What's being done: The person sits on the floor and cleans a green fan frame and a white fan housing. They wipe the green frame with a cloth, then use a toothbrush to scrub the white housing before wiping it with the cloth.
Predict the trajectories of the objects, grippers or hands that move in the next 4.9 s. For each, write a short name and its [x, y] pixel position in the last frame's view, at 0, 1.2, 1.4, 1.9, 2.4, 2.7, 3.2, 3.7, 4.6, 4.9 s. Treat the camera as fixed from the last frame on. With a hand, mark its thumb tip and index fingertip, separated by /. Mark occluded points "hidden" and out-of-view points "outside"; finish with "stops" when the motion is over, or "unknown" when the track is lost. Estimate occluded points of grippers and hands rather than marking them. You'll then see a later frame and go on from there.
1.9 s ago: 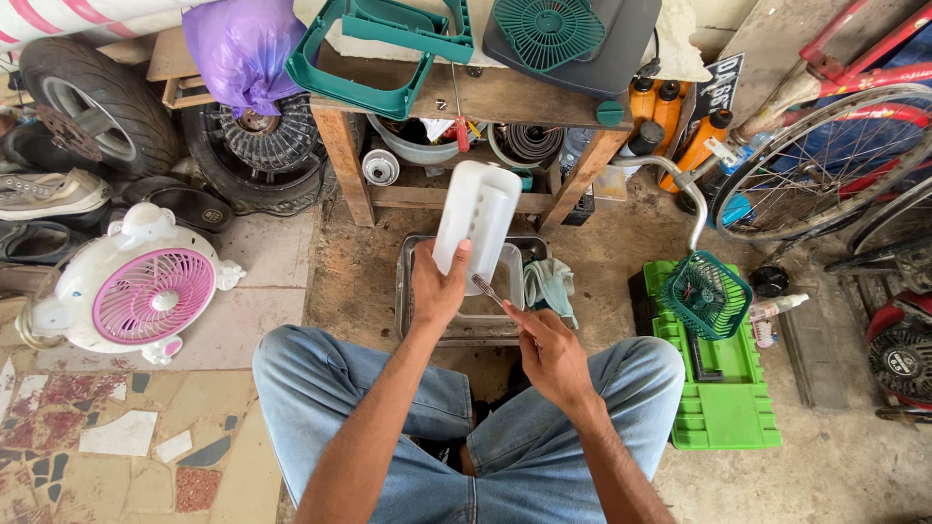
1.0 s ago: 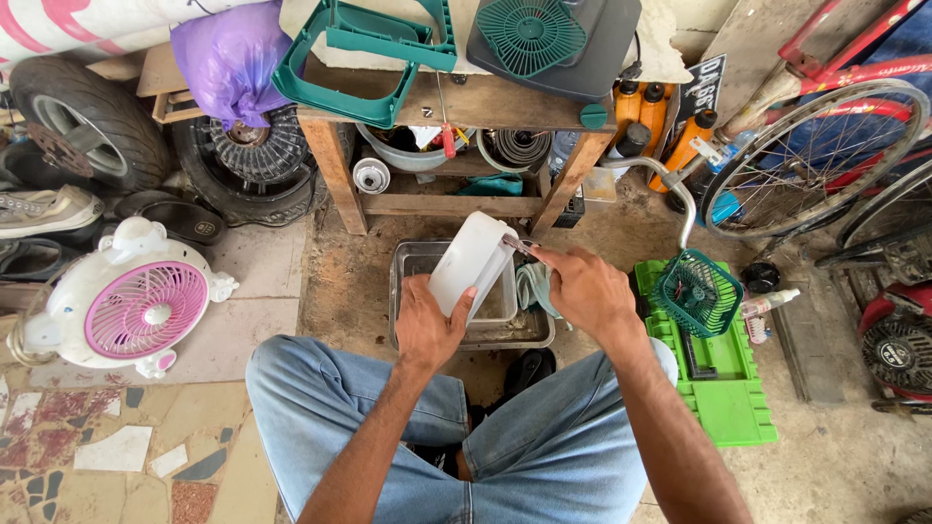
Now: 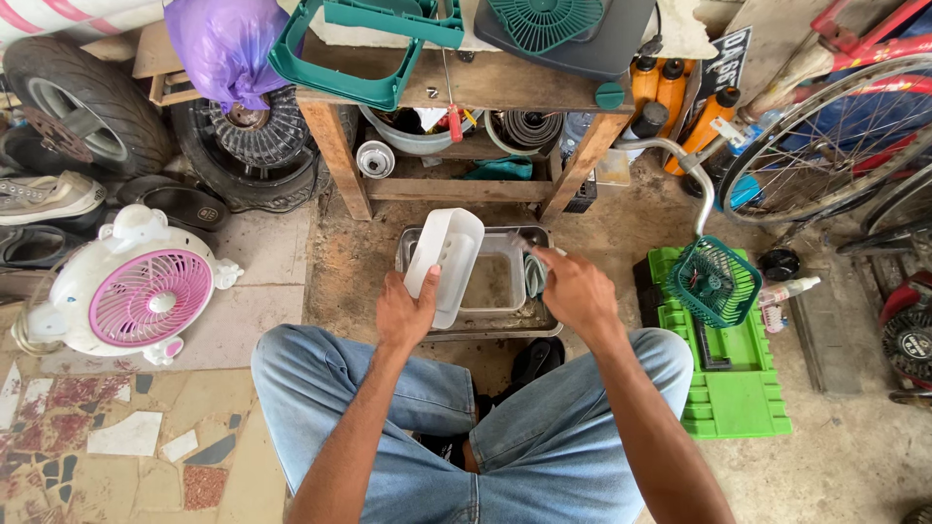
white plastic fan housing: [446, 265] [455, 287] [454, 293] [461, 284] [474, 276] [473, 281] [483, 263] [488, 271] [495, 269] [489, 274]
red toothbrush: [527, 247] [488, 251] [477, 255] [495, 243] [509, 260] [508, 262] [569, 245] [548, 246] [570, 243] [522, 213]
left hand: [438, 271]/[411, 284] [437, 288]/[417, 304] [440, 290]/[422, 308] [444, 290]/[425, 306] [463, 284]/[431, 289] [463, 287]/[429, 289] [472, 298]/[450, 268] [475, 291]/[473, 275] [485, 290]/[471, 265] [446, 246]/[435, 230]
right hand: [556, 274]/[537, 251] [517, 269]/[498, 257] [496, 270]/[487, 261] [513, 269]/[493, 250] [546, 277]/[525, 262] [546, 277]/[522, 262] [557, 260]/[557, 276] [531, 265]/[533, 275] [575, 260]/[565, 262] [544, 231]/[534, 219]

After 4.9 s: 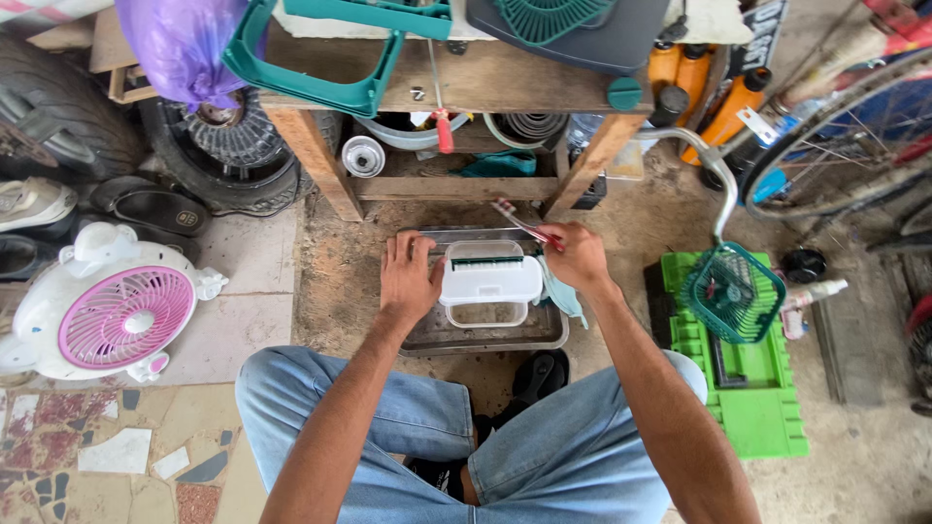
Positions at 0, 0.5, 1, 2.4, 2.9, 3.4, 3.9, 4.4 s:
red toothbrush: [527, 227] [460, 224] [408, 221] [404, 229] stops
pale green cloth: [562, 294] [562, 294] [562, 294] [560, 283] [603, 269] [559, 338] [506, 324] [522, 306]
left hand: [442, 261]/[430, 244] [421, 256]/[411, 234] [416, 232]/[404, 238] [515, 218]/[503, 217] [544, 285]/[552, 219] [534, 304]/[552, 273] [508, 329]/[494, 282] [483, 291]/[473, 265]
right hand: [551, 243]/[541, 229] [441, 240]/[431, 233] [434, 222]/[434, 204] [567, 270]/[567, 265] [643, 264]/[635, 237] [580, 338]/[571, 286] [534, 305]/[524, 278] [560, 281]/[556, 250]

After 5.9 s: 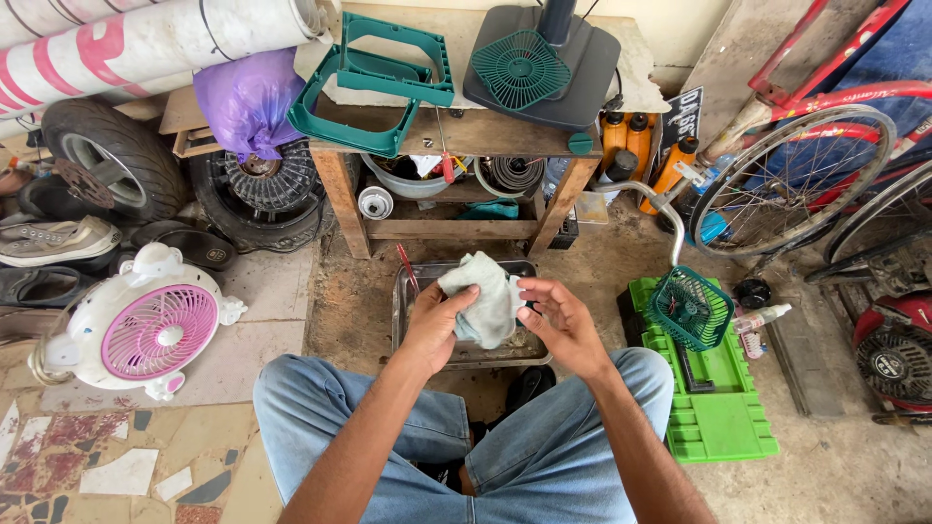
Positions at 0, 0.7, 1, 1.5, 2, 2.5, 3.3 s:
pale green cloth: [484, 298] [534, 185] [521, 124] [506, 127] stops
left hand: [474, 287]/[475, 277] [510, 193]/[496, 171] [507, 140]/[484, 108] [503, 155]/[497, 132] [510, 182]/[500, 136] [486, 273]/[471, 237] [471, 299]/[455, 266]
right hand: [520, 315]/[516, 284] [571, 201]/[582, 178] [542, 134]/[556, 118] [524, 148]/[523, 135] [535, 178]/[547, 146] [506, 287]/[527, 238] [492, 309]/[514, 262]

